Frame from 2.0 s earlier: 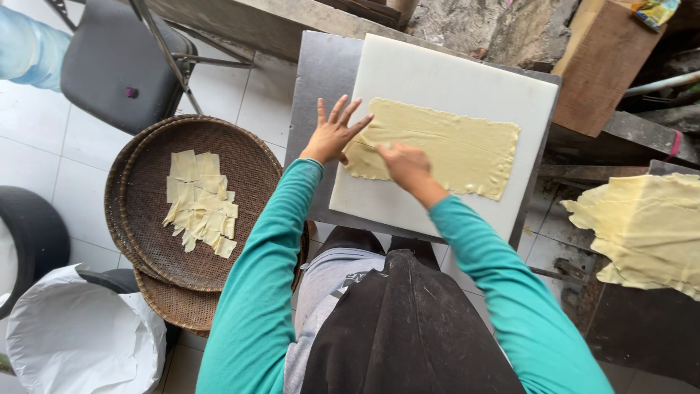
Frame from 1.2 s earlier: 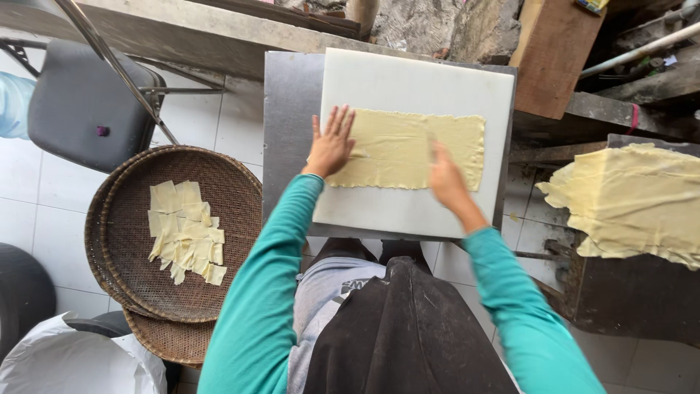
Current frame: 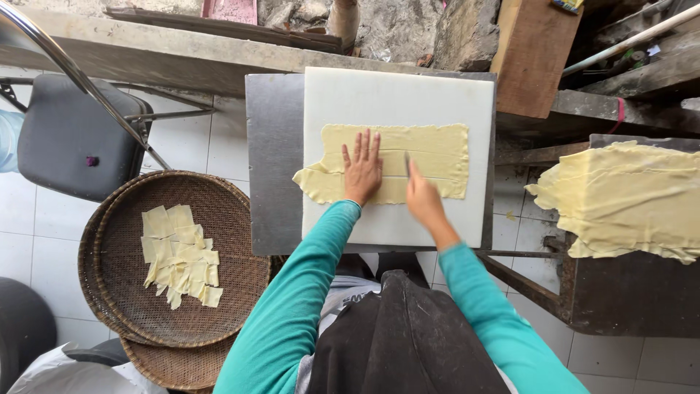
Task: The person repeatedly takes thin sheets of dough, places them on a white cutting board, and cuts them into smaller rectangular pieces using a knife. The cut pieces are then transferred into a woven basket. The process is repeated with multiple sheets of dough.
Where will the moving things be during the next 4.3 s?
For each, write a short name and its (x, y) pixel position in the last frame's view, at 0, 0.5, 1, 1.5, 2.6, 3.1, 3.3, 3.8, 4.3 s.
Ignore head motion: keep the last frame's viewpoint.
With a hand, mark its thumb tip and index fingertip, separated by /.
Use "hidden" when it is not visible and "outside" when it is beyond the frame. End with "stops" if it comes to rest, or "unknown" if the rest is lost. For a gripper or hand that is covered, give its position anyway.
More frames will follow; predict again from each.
small knife with teal handle: (408, 165) (436, 199) (446, 237) (496, 208) (323, 218) (532, 222) (607, 223) outside (659, 206)
white cutting board: (398, 158) (398, 158) (398, 158) (400, 158) (274, 278) (376, 198) (400, 178) (407, 168) (407, 168)
thin rectangular dough sheet: (623, 200) (623, 200) (623, 200) (623, 200) (623, 200) (623, 200) (623, 200) (632, 199) (651, 205)
left hand: (379, 160)/(376, 135) (419, 163)/(419, 139) (432, 167)/(433, 144) (319, 217)/(309, 219) outside/(275, 392) (283, 263)/(288, 268) (322, 248)/(306, 240) (604, 206)/(602, 177) (625, 198)/(612, 183)
right hand: (411, 184)/(413, 164) (441, 222)/(440, 200) (448, 266)/(454, 242) (487, 200)/(490, 197) (319, 240)/(318, 233) (473, 228)/(476, 229) (535, 228)/(533, 230) outside outside

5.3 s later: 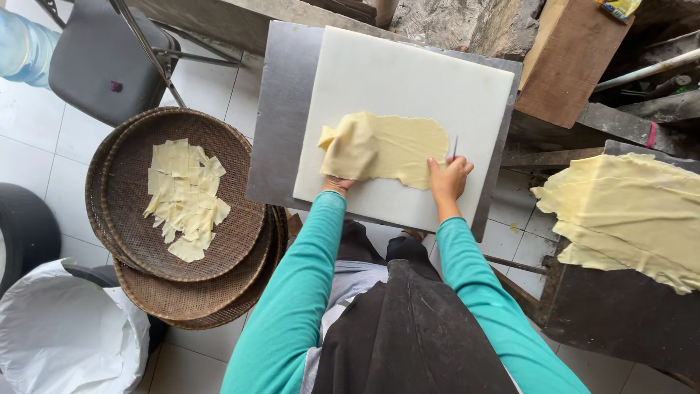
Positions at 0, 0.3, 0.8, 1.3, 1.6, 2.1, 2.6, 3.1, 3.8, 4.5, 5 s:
small knife with teal handle: (453, 152) (469, 129) (484, 152) (376, 113) (411, 126) (414, 147) (513, 195) (366, 81) (386, 129) (399, 195) (431, 195)
thin rectangular dough sheet: (385, 149) (387, 124) (408, 126) (407, 137) stops
left hand: (339, 139)/(353, 126) (332, 111)/(354, 99) (344, 123)/(342, 117) (334, 138)/(342, 88) (329, 136)/(346, 88) (326, 142)/(347, 92) (324, 142)/(344, 93) (349, 109)/(351, 85) (375, 126)/(378, 101) (408, 138)/(413, 110) (442, 145)/(448, 119)
right hand: (432, 163)/(452, 163) (458, 130)/(465, 135) (471, 164)/(481, 166) (369, 113)/(361, 110) (408, 126)/(401, 124) (400, 141)/(387, 132) (503, 191)/(496, 185) (363, 100)/(373, 78) (377, 156)/(388, 131) (398, 215)/(407, 188) (418, 219)/(434, 195)

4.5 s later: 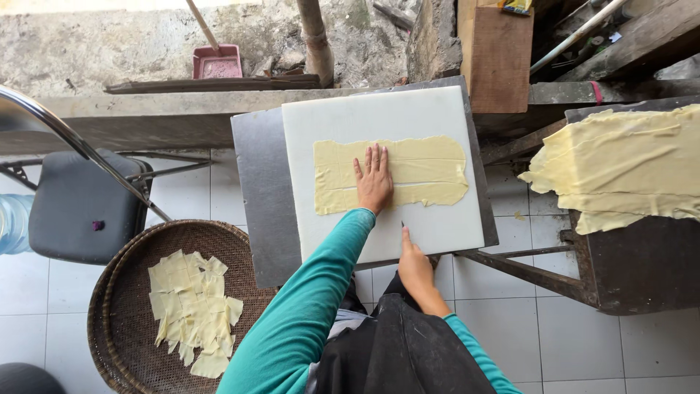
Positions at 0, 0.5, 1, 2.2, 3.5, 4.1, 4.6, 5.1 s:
small knife with teal handle: (402, 225) (430, 213) (483, 208) (262, 207) outside (655, 198) (644, 184) outside
white cutting board: (382, 175) (382, 175) (389, 169) (285, 314) (397, 186) stops
wide ragged dough sheet: (621, 166) (621, 166) (621, 166) (621, 166) (621, 166) (637, 166) (631, 170) (655, 181)
left hand: (389, 170)/(383, 145) (421, 165)/(418, 142) (322, 227)/(298, 229) outside (467, 225)/(465, 215) (600, 188)/(606, 177) (536, 191)/(524, 188) (605, 184)/(628, 185)
right hand: (409, 243)/(407, 216) (428, 240)/(433, 212) (473, 210)/(484, 200) (271, 226)/(279, 217) outside (645, 210)/(658, 195) (644, 190)/(647, 185) outside

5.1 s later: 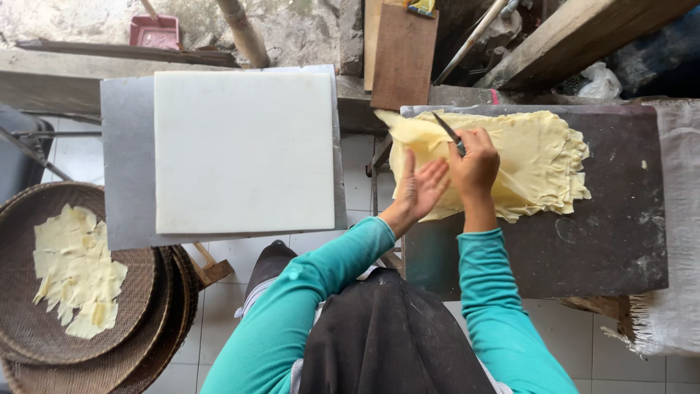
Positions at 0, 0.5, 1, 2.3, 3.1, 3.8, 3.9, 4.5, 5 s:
small knife with teal handle: (451, 134) (501, 194) (474, 134) hidden (307, 180) hidden hidden hidden (313, 132)
wide ragged dough sheet: (481, 161) (507, 144) (374, 109) (269, 112) (284, 119) (242, 95) stops
tapered dough strip: hidden hidden hidden (218, 139) (260, 181) (252, 183) stops
left hand: (404, 147)/(434, 154) (489, 120)/(510, 104) (264, 53)/(264, 29) (180, 149)/(180, 151) (258, 126)/(241, 108) (206, 98)/(186, 65) (208, 103)/(189, 65) (215, 121)/(214, 73) (220, 124)/(218, 75)
right hand: (450, 139)/(454, 133) (528, 192)/(509, 162) (466, 116)/(468, 118) (243, 154)/(258, 151) (295, 181)/(306, 179) (264, 99)/(266, 88) (242, 98)/(241, 91) (298, 105)/(291, 102) (320, 132)/(317, 126)

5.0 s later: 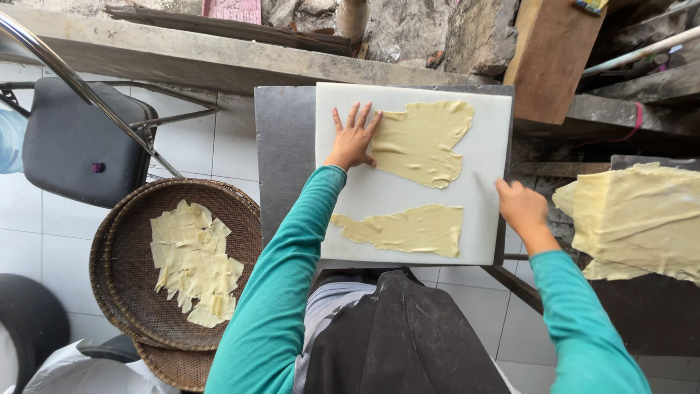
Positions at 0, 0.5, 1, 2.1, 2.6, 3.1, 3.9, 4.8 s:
small knife with teal handle: (487, 186) (400, 142) (439, 113) (417, 203) (379, 255) (380, 233) (403, 206) (463, 262)
tapered dough strip: (405, 230) (405, 230) (405, 230) (407, 215) (425, 219) stops
left hand: (375, 166)/(380, 113) (388, 142)/(389, 115) (422, 141)/(423, 113) (341, 217)/(340, 203) (320, 213)/(318, 210) (360, 248)/(347, 218) (398, 228)/(394, 203) (449, 233)/(449, 206)
right hand: (498, 189)/(491, 178) (398, 172)/(407, 145) (434, 133)/(444, 110) (419, 223)/(422, 201) (385, 273)/(380, 249) (404, 235)/(377, 230) (403, 230)/(411, 203) (458, 279)/(468, 259)

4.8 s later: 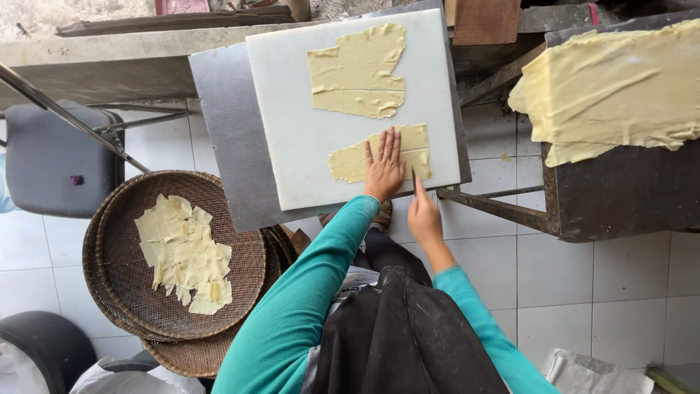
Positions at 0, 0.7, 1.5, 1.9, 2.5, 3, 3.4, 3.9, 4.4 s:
small knife with teal handle: (415, 181) (431, 204) (475, 173) (282, 161) (266, 198) (428, 178) (449, 167) (303, 88) (250, 42)
white cutting board: (353, 109) (353, 109) (353, 171) (231, 275) (234, 304) (291, 193) (347, 142) (339, 138) (339, 138)
small square dough piece: hidden hidden hidden hidden (267, 309) (267, 309) (267, 309) (351, 186) hidden
small folded dough piece: hidden hidden hidden hidden (244, 308) (244, 308) (244, 308) (274, 114) hidden
left hand: (401, 160)/(393, 133) (332, 157)/(303, 146) (267, 226)/(271, 233) (249, 372)/(257, 357) outside/(270, 388) (237, 275)/(240, 268) (284, 207)/(266, 198) (342, 194)/(341, 177) (362, 206)/(362, 179)
right hand: (414, 199)/(418, 176) (423, 212)/(431, 205) (458, 174)/(459, 177) (271, 176)/(281, 176) (260, 214)/(271, 215) (410, 194)/(412, 185) (446, 175)/(457, 176) (303, 112)/(311, 97) (252, 61)/(258, 54)

